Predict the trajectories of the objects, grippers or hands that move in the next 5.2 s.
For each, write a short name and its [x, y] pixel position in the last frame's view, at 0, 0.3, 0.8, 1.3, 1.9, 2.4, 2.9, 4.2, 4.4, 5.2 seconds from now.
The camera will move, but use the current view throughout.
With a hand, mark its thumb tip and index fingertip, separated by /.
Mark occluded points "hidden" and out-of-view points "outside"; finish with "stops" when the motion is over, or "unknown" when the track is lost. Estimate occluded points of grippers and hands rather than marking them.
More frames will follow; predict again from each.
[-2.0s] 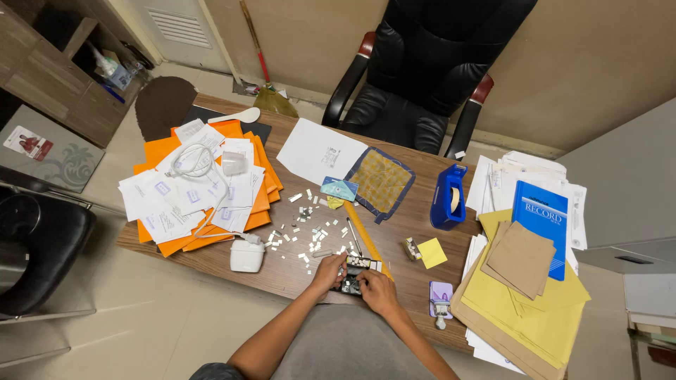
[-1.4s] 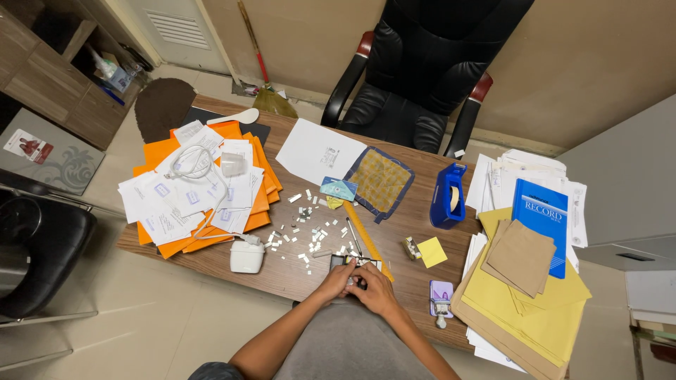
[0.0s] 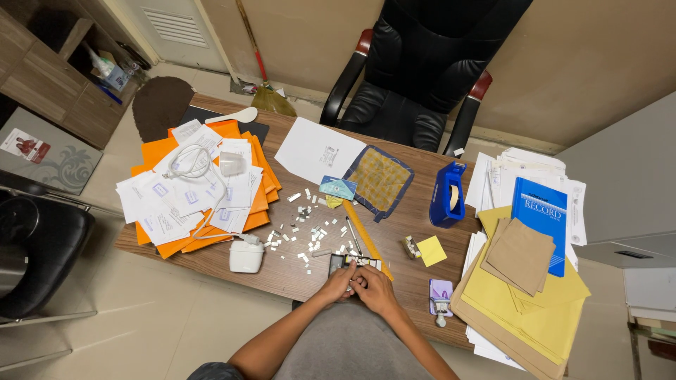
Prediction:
left hand: [354, 260]/[359, 284] [352, 260]/[355, 283] [349, 257]/[354, 281] [349, 255]/[356, 280] [342, 250]/[345, 267] [353, 255]/[358, 278] [354, 257]/[357, 283] [356, 265]/[352, 280] [356, 270]/[351, 283] [344, 260]/[339, 270]
right hand: [351, 283]/[356, 279] [350, 284]/[356, 279] [347, 286]/[351, 274] [349, 282]/[351, 277] [358, 283]/[356, 278] [350, 279]/[354, 271] [351, 279]/[355, 274] [358, 270]/[361, 271] [357, 273]/[361, 274] [368, 258]/[367, 259]

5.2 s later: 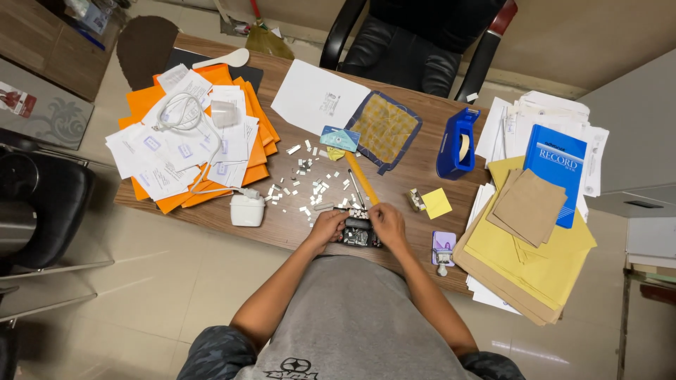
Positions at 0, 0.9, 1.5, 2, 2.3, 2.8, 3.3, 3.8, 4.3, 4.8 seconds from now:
bunch of small silver metal pieces: hidden hidden [350, 225] [352, 232] [345, 230] [329, 226] [341, 237] [342, 235] [344, 238] hidden
left hand: [347, 213]/[342, 223] [336, 203]/[335, 215] [349, 212]/[359, 215] [355, 218]/[358, 223] [349, 216]/[350, 222] [336, 219]/[339, 223] [352, 219]/[356, 239] [352, 220]/[353, 236] [353, 224]/[358, 237] [354, 222]/[348, 233]
right hand: [372, 211]/[372, 212] [368, 221]/[371, 217] [358, 234]/[363, 224] [357, 237]/[360, 233] [361, 233]/[365, 230] [369, 242]/[372, 242] [346, 234]/[351, 228] [346, 234]/[352, 231] [352, 236]/[357, 227] [365, 243]/[374, 235]

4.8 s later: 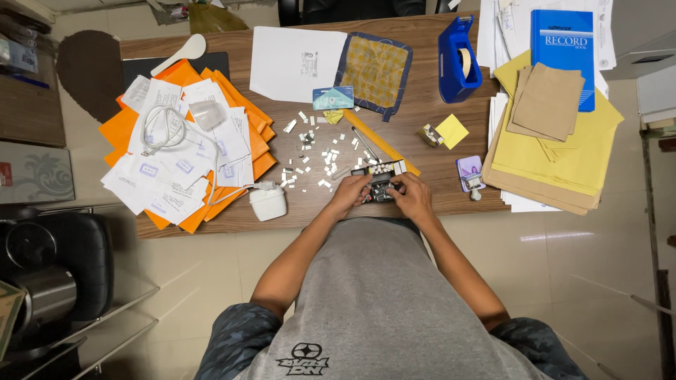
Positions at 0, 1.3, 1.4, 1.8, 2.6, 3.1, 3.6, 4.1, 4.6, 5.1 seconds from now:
left hand: [370, 175]/[367, 188] [357, 162]/[374, 175] [357, 160]/[378, 172] [367, 163]/[377, 170] [379, 184]/[385, 186] [374, 180]/[380, 181] [356, 165]/[373, 169] [365, 166]/[380, 172] [359, 166]/[375, 171] [372, 166]/[385, 188]
right hand: [387, 191]/[393, 181] [381, 187]/[381, 181] [372, 187]/[376, 176] [379, 180]/[380, 177] [378, 194]/[379, 182] [383, 190]/[384, 180] [381, 187]/[381, 183] [370, 190]/[375, 184] [384, 193]/[387, 188] [378, 195]/[380, 189]

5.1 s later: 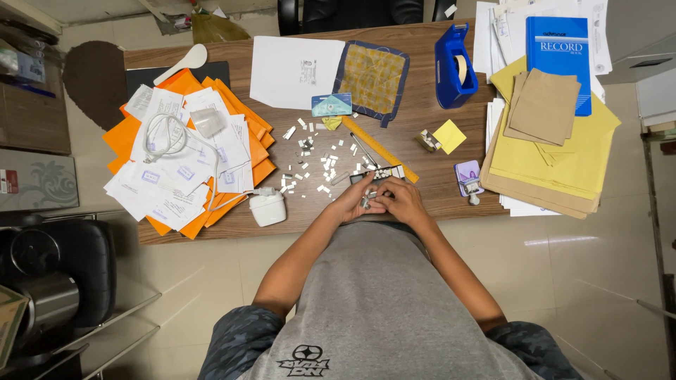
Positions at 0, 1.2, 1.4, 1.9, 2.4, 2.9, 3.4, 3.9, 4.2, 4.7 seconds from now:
bunch of small silver metal pieces: [367, 199] [353, 195] [355, 194] [360, 195] [360, 196] [361, 198] [361, 195] [361, 192] hidden hidden
left hand: [371, 171]/[385, 192] [355, 169]/[370, 180] [353, 167]/[371, 175] [357, 165]/[380, 175] [367, 171]/[388, 181] [357, 170]/[375, 177] [367, 175]/[375, 177] [370, 194]/[365, 185] [340, 187]/[337, 178] [335, 197]/[333, 173]
right hand: [377, 199]/[380, 193] [388, 204]/[392, 195] [385, 195]/[384, 189] [381, 202]/[385, 193] [371, 199]/[373, 192] [382, 204]/[386, 197] [380, 205]/[382, 199] [392, 213]/[386, 206] [391, 213]/[387, 211] [385, 214]/[388, 213]

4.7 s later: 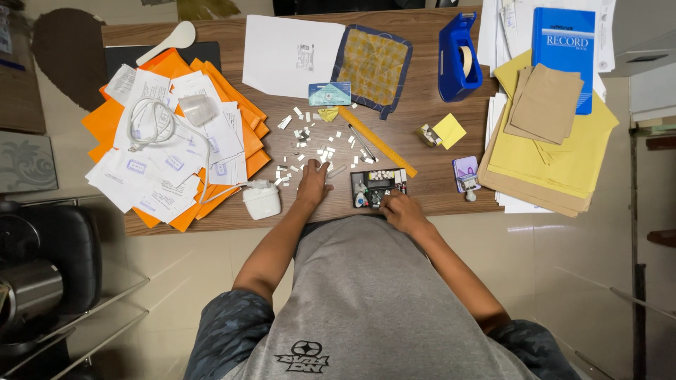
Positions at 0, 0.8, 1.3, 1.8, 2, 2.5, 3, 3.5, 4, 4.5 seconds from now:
translucent gray strip: [337, 171] [337, 171] [337, 171] [335, 170] [334, 170] [333, 170] [330, 167] [396, 167] [392, 182] [401, 177]
left hand: [331, 189]/[329, 163] [308, 168]/[296, 144] [299, 135]/[293, 109] [310, 166]/[295, 141] [310, 180]/[286, 154] [310, 176]/[299, 156] [318, 182]/[319, 170] [346, 180]/[349, 172] [364, 185]/[369, 173] [396, 181]/[397, 174]
right hand: [382, 209]/[385, 208] [350, 166]/[355, 162] [337, 152]/[332, 136] [325, 170]/[325, 140] [327, 162]/[326, 142] [337, 168]/[338, 160] [333, 175]/[335, 164] [405, 169]/[396, 163] [397, 190]/[394, 183] [401, 182]/[405, 173]

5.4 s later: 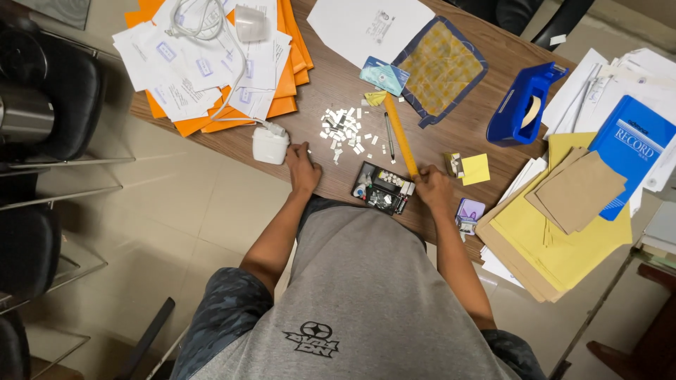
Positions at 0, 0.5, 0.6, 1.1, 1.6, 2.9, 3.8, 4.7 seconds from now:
small yellowish box of white pieces: [454, 165] [454, 165] [454, 165] [454, 165] [439, 163] [370, 172] [374, 181] [376, 184]
left hand: [312, 165]/[306, 142] [333, 149]/[333, 133] [337, 150]/[337, 134] [338, 147]/[342, 138] [346, 157]/[351, 149] [354, 175]/[363, 170] [361, 177]/[365, 172] [329, 161]/[339, 149]
right hand: [416, 176]/[424, 172] [416, 192]/[422, 191] [416, 199]/[422, 198] [423, 208]/[427, 209] [431, 172]/[447, 160] [378, 182]/[377, 176] [377, 187]/[384, 179] [416, 197]/[425, 192]

